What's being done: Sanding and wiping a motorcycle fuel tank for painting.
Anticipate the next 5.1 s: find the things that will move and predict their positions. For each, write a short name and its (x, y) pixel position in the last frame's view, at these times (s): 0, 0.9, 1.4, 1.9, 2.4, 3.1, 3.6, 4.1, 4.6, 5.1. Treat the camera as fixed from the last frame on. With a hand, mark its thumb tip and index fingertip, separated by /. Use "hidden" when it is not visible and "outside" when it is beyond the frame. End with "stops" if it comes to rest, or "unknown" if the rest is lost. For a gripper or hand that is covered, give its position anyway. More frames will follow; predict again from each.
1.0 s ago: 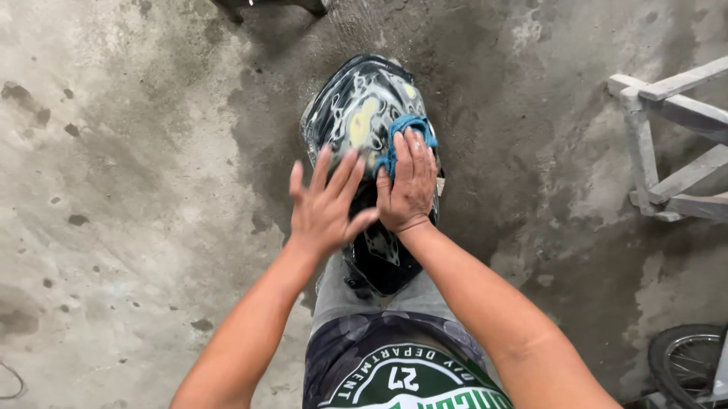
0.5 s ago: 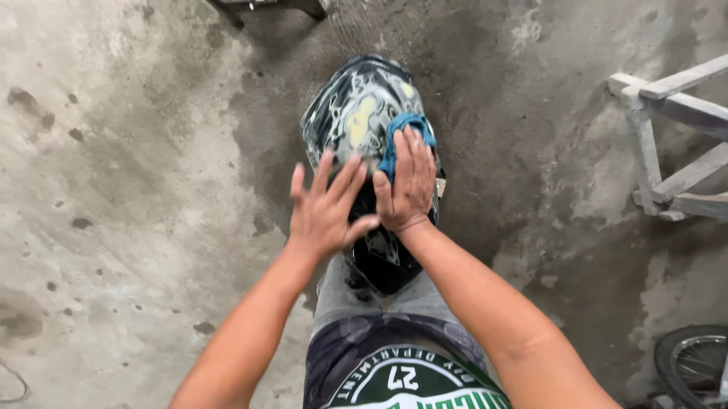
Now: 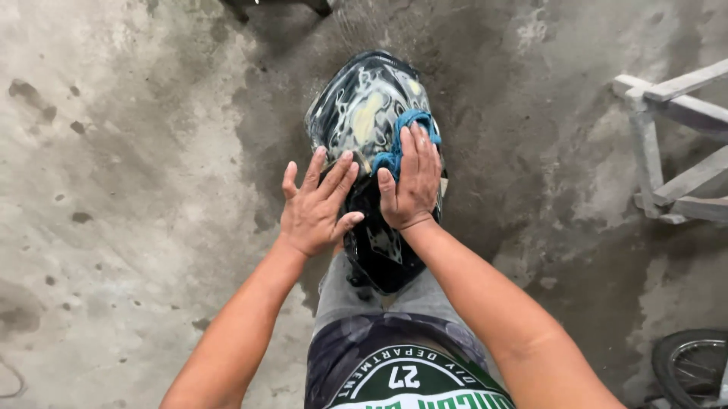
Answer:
blue cloth: (409, 132) (406, 134) (404, 137) (360, 66) (321, 113) (388, 193) (401, 124) (427, 199) (427, 240) (492, 204)
gray sandpaper block: (351, 166) hidden hidden (336, 187) (339, 185) (348, 205) (339, 216) (330, 236) (343, 254) (334, 238)
left hand: (363, 214)/(353, 165) (363, 202)/(350, 162) (357, 201)/(331, 167) (374, 222)/(334, 192) (376, 225)/(338, 196) (346, 227)/(338, 201) (333, 227)/(328, 207) (319, 243)/(318, 221) (343, 261)/(340, 238) (332, 245)/(331, 221)
right hand: (383, 168)/(408, 128) (385, 165)/(407, 128) (386, 163)/(406, 130) (332, 103)/(342, 93) (339, 146)/(328, 132) (377, 239)/(370, 213) (378, 168)/(370, 135) (411, 232)/(404, 211) (422, 258)/(412, 243) (493, 197)/(501, 187)

